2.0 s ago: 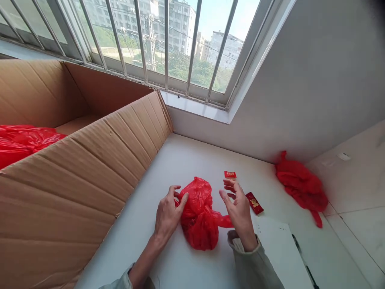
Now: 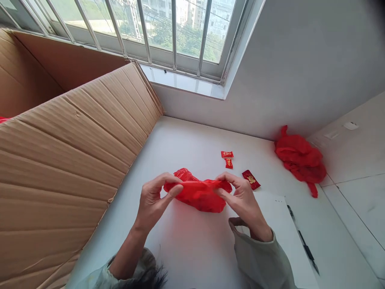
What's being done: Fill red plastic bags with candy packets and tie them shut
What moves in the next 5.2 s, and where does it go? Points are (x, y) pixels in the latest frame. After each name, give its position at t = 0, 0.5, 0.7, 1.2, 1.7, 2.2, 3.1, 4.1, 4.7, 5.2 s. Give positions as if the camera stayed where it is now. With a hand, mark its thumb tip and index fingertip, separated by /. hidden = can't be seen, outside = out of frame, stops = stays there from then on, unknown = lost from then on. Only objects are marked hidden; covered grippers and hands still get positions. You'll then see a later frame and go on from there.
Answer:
red plastic bag: (200, 193) (192, 205) (192, 211) (185, 211) (201, 214) (200, 209) (198, 214) (196, 223) stops
large red and gold snack packet: hidden hidden hidden hidden hidden (195, 206) (195, 206) (177, 211) (194, 218) (202, 220)
red candy packet with white dots: hidden hidden hidden hidden hidden (213, 200) (213, 200) (219, 212) hidden hidden
left hand: (181, 185)/(181, 187) (165, 188)/(149, 176) (160, 187)/(152, 181) (154, 191)/(148, 183) (253, 288)/outside (163, 217)/(170, 205) (184, 227)/(173, 240) (185, 214)/(176, 209) (200, 219)/(191, 212) (195, 207)/(183, 216)
right hand: (216, 188)/(215, 189) (262, 246)/(245, 218) (251, 269)/(228, 234) (224, 200)/(228, 201) (219, 218)/(208, 220) (225, 222)/(235, 225) (227, 210)/(222, 192) (220, 213)/(217, 203) (214, 210)/(213, 214) (222, 199)/(220, 207)

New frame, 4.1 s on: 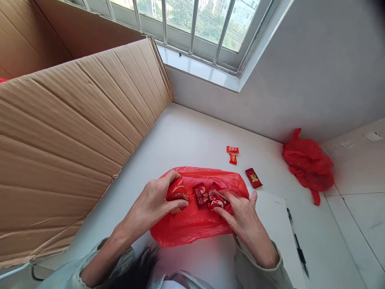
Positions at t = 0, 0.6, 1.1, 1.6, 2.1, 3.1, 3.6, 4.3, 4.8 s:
large red and gold snack packet: (179, 193) (195, 202) (203, 205) (198, 215) (196, 215) (189, 193) stops
red candy packet with white dots: (218, 202) hidden hidden hidden (216, 202) (216, 221) (210, 219) (204, 224) (210, 205)
left hand: (185, 199)/(176, 193) (199, 205)/(191, 198) (196, 193)/(183, 200) unknown
right hand: (218, 203)/(217, 193) (215, 198)/(212, 203) (224, 190)/(221, 197) (212, 217)/(211, 215) (203, 227)/(205, 237) (222, 225)/(224, 225) (214, 217)/(210, 219) (208, 213)/(213, 229) (212, 210)/(209, 204)

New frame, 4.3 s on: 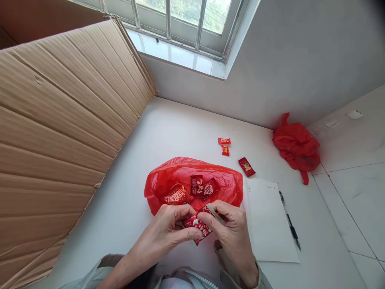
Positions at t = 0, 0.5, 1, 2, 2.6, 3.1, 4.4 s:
red plastic bag: (194, 189) (194, 189) (194, 189) (194, 189) (194, 189) (194, 189) (205, 208)
red candy packet with white dots: (199, 224) (204, 204) (232, 202) (193, 186) stops
dark red candy packet with white label: (197, 185) (197, 185) (200, 189) (205, 203) (206, 196) (202, 189) (203, 213)
dark red candy packet with white emblem: (209, 189) (209, 189) (209, 189) hidden (211, 188) (208, 202) (232, 162)
small bright red candy: (225, 150) (225, 150) (225, 150) (225, 150) (225, 150) (225, 150) (238, 143)
left hand: (205, 235)/(197, 236) (204, 212)/(191, 220) (198, 188)/(202, 186) (192, 211)/(200, 219) (196, 202)/(202, 205) (196, 195)/(201, 196) (173, 187)/(176, 175)
right hand: (202, 212)/(208, 227) (205, 208)/(203, 202) (233, 201)/(234, 195) (217, 183)/(205, 179) (216, 183)/(208, 187) (229, 205)/(214, 205) (239, 145)/(237, 146)

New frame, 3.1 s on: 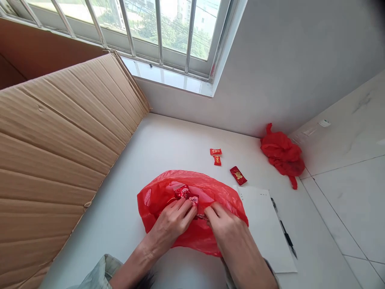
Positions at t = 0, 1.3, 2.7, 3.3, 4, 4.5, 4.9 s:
red plastic bag: (192, 209) (197, 221) (191, 219) (189, 218) (189, 217) (188, 215) (185, 214)
dark red candy packet with white label: (193, 201) (192, 223) stops
dark red candy packet with white emblem: (202, 215) (221, 173) stops
small bright red candy: (217, 161) (226, 154) hidden (202, 200) stops
maroon packet with gold character: (238, 175) (238, 175) (202, 215) hidden hidden hidden hidden
left hand: (190, 208)/(194, 209) (166, 202)/(169, 189) (169, 196)/(172, 187) (143, 224)/(146, 230) (140, 226)/(132, 220) (146, 260)/(154, 234) (144, 239)/(133, 210)
right hand: (222, 216)/(208, 217) (226, 156)/(225, 157) (207, 211)/(206, 211) (230, 213)/(224, 208) (166, 239)/(166, 223) (176, 218)/(168, 217) (201, 213)/(191, 207)

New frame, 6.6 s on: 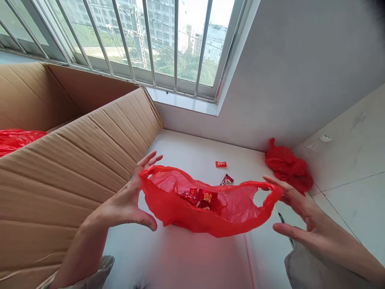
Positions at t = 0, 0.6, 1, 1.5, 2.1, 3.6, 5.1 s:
red plastic bag: (203, 207) (197, 202) (207, 207) (204, 219) (206, 220) (195, 217) (196, 223)
left hand: (155, 228)/(156, 158) (180, 177)/(195, 182) (218, 224)/(207, 181) (210, 200)/(202, 225) (209, 232)/(200, 223) (163, 209)/(162, 219) (182, 194)/(173, 217)
right hand: (271, 222)/(264, 182) (228, 186)/(226, 192) (233, 195)/(228, 199) (214, 198)/(206, 184) (216, 221)/(211, 220) (237, 202)/(229, 203) (220, 192)/(225, 199)

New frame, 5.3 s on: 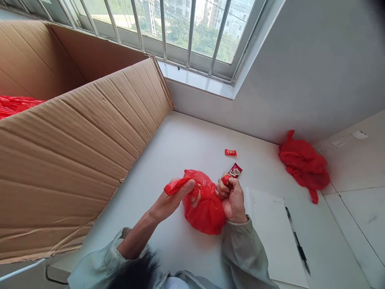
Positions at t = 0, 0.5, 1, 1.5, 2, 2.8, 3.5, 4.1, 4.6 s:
red plastic bag: (203, 204) (203, 200) (200, 203) (199, 202) (199, 205) (193, 202) (195, 207) stops
left hand: (196, 180)/(191, 204) (199, 188)/(192, 203) (198, 206)/(184, 222) (205, 188)/(197, 197) (201, 196)/(202, 201) (196, 203)/(183, 201) (194, 203)/(194, 211) (192, 198)/(197, 199) (184, 198)/(181, 209)
right hand: (224, 180)/(228, 188) (222, 178)/(225, 185) (195, 188)/(202, 198) (222, 177)/(212, 185) (201, 196)/(193, 179) (195, 214)/(209, 225) (202, 195)/(192, 198) (199, 201)/(196, 197) (214, 203)/(210, 211)

